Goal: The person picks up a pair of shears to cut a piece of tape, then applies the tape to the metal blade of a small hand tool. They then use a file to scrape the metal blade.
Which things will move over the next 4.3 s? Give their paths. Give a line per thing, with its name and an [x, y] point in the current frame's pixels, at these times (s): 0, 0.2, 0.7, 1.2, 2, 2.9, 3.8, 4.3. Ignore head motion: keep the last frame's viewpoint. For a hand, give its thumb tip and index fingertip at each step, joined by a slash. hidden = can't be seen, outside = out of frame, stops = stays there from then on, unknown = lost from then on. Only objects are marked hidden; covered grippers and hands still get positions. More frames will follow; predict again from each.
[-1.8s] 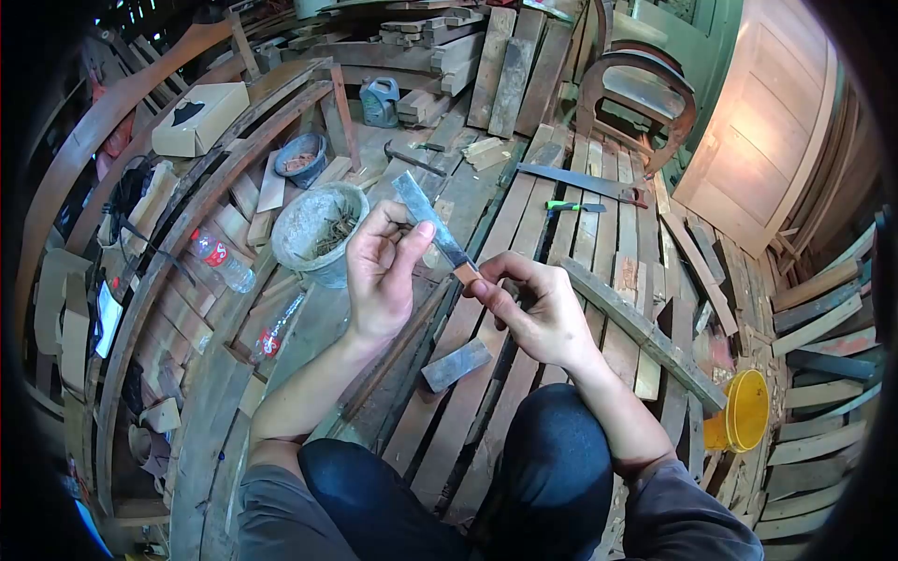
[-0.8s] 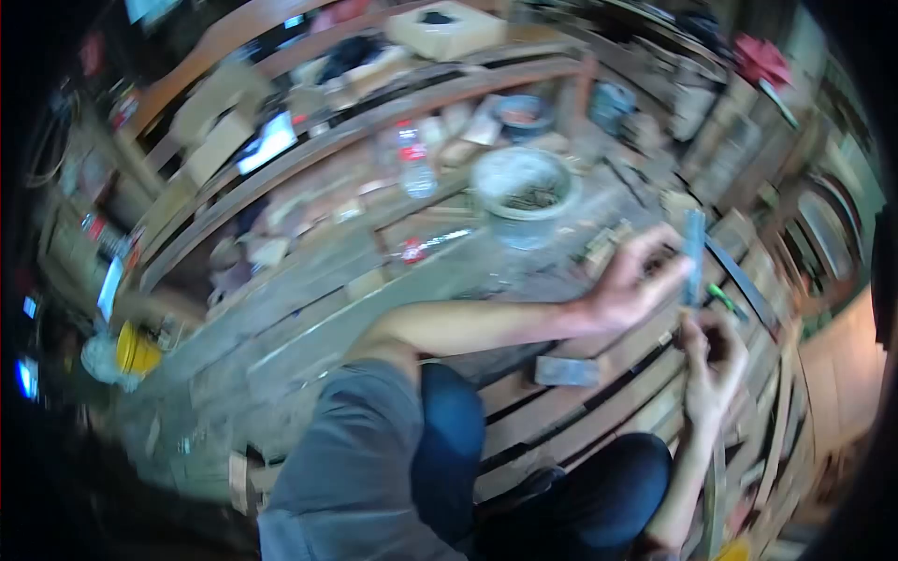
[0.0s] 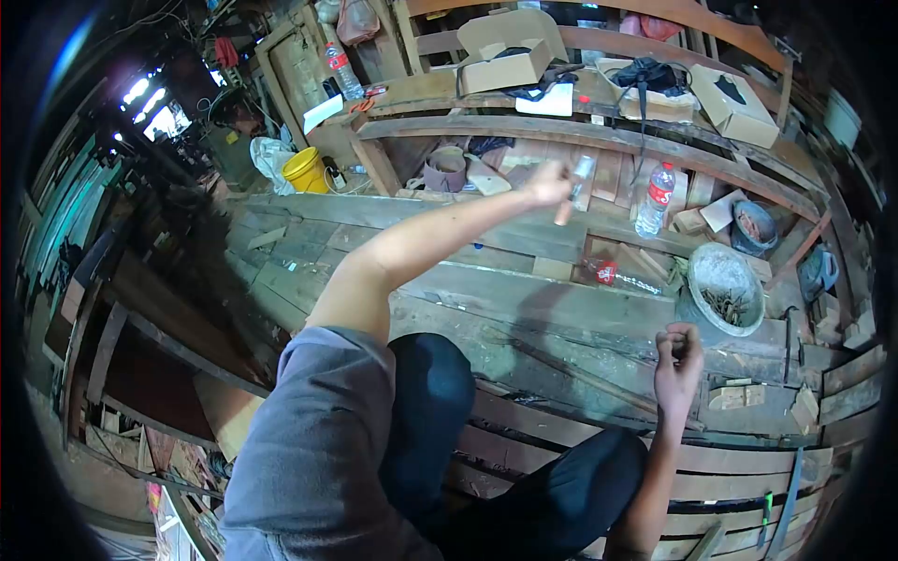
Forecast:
small flat metal blade with wooden handle: [574, 189] [508, 171] [416, 127] [389, 124] stops
orange-handled shears: [368, 100] [368, 100] [368, 100] [368, 100] [362, 100] [354, 92] [447, 131] [523, 215]
left hand: [578, 178]/[570, 177] [508, 159]/[505, 162] [412, 120]/[412, 124] [391, 122]/[390, 127] [369, 112]/[360, 105] [345, 86]/[346, 90] [427, 143]/[430, 135] [383, 125]/[385, 140]
right hand: [665, 339]/[669, 333] [651, 337]/[654, 334] [552, 200]/[559, 193] [453, 116]/[464, 109] [452, 117]/[461, 112] [452, 118]/[462, 113] [457, 146]/[455, 150] [514, 222]/[528, 223]

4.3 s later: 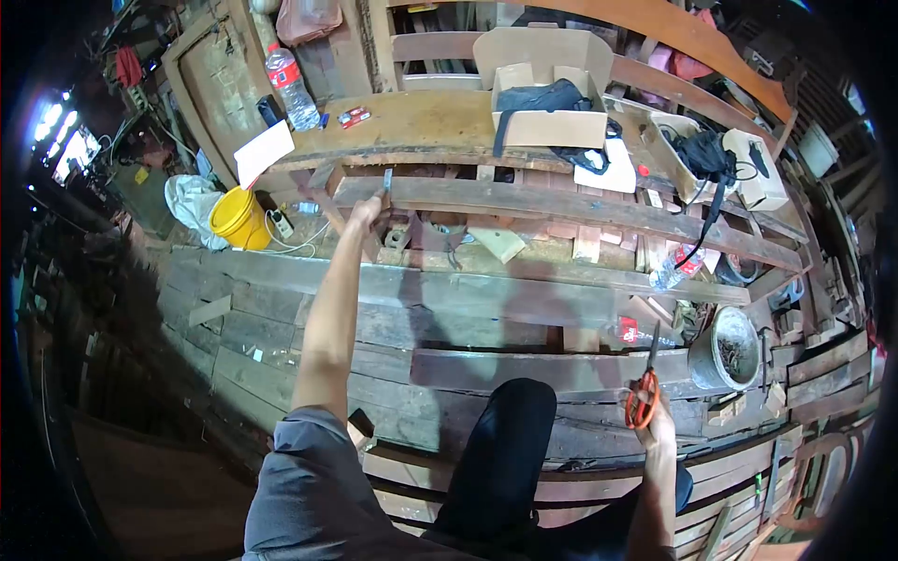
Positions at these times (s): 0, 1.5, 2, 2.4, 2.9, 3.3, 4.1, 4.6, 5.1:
small flat metal blade with wooden handle: [386, 189] [768, 453] [780, 463] [804, 450] [806, 456] [787, 449] [795, 459] [784, 485] [771, 482]
orange-handled shears: [647, 381] [769, 462] [773, 469] [803, 462] [774, 480] [778, 491] [773, 490] [780, 496] [772, 491]
left hand: [380, 190]/[384, 211] [752, 461]/[743, 463] [769, 463]/[762, 460] [789, 457]/[782, 452] [796, 459]/[793, 455] [775, 450]/[774, 444] [786, 460]/[776, 468] [772, 486]/[763, 496] [758, 486]/[753, 486]
right hand: [642, 394]/[641, 379] [761, 451]/[760, 455] [764, 461]/[765, 462] [796, 453]/[794, 452] [769, 473]/[765, 472] [766, 494]/[766, 499] [766, 482]/[763, 481] [774, 487]/[772, 486] [764, 482]/[762, 490]

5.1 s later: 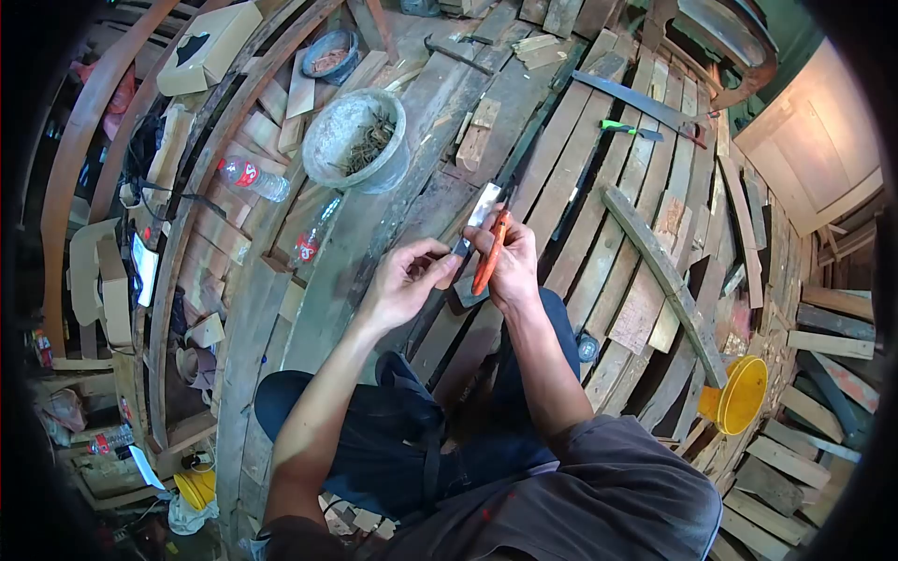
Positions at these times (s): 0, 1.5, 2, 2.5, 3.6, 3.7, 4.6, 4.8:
small flat metal blade with wooden handle: [474, 224] [387, 203] [400, 210] [404, 235] [417, 261] [418, 265] [385, 225] [366, 231]
orange-handled shears: [502, 224] [444, 249] [452, 253] [483, 227] [520, 214] [518, 214] [479, 229] [458, 238]
left hand: [453, 260]/[454, 262] [404, 233]/[400, 225] [410, 235]/[407, 230] [398, 238]/[397, 252] [399, 278]/[398, 279] [400, 282]/[399, 283] [341, 208]/[349, 214] [332, 202]/[340, 214]
right hand: [465, 235]/[482, 244] [440, 274]/[443, 280] [450, 272]/[448, 284] [464, 242]/[460, 258] [477, 237]/[475, 226] [477, 237]/[474, 226] [445, 242]/[442, 235] [422, 258]/[419, 254]

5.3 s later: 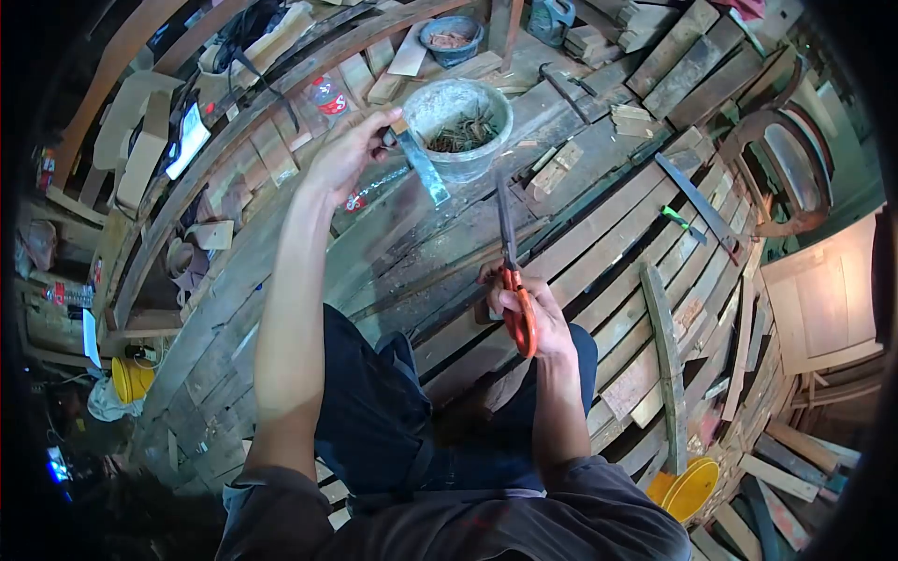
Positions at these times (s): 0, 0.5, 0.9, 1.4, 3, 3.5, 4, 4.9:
small flat metal blade with wooden handle: [418, 157] [406, 150] [410, 157] [404, 152] [452, 182] stops
orange-handled shears: [512, 273] [525, 260] [519, 261] [489, 276] stops
left hand: [398, 108]/[397, 124] [384, 110]/[385, 118] [393, 111]/[393, 120] [380, 112]/[378, 127] [443, 138]/[439, 156] stops
right hand: [501, 294]/[490, 300] [513, 267]/[500, 276] [496, 283]/[492, 280] [469, 303]/[481, 312] [473, 297]/[491, 310] stops

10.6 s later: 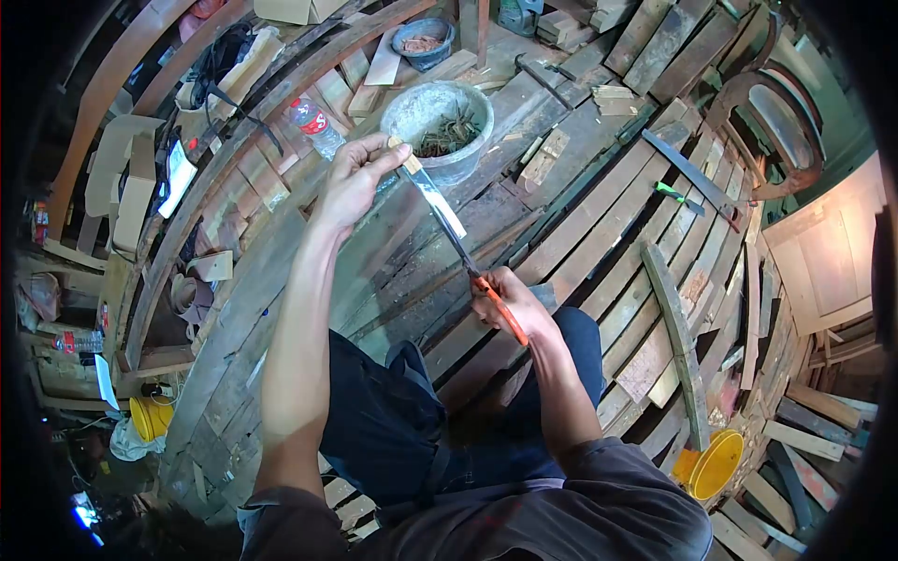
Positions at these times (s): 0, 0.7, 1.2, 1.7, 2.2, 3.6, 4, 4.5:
small flat metal blade with wooden handle: [429, 189] [443, 189] [440, 190] [444, 188] [450, 190] [480, 183] [504, 204] [514, 236]
orange-handled shears: [476, 276] [482, 276] [481, 276] [487, 275] [488, 275] [576, 247] stops
left hand: [409, 148]/[405, 165] [426, 147]/[411, 170] [422, 147]/[412, 172] [426, 147]/[417, 171] [436, 144]/[432, 164] [453, 158]/[451, 166] [479, 182]/[474, 188] [500, 236]/[472, 239]
right hand: [472, 307]/[488, 302] [475, 304]/[484, 297] [477, 309]/[496, 297] [482, 301]/[491, 299] [482, 306]/[495, 298] [545, 244]/[543, 230] [547, 243]/[547, 239] [550, 248]/[554, 248]

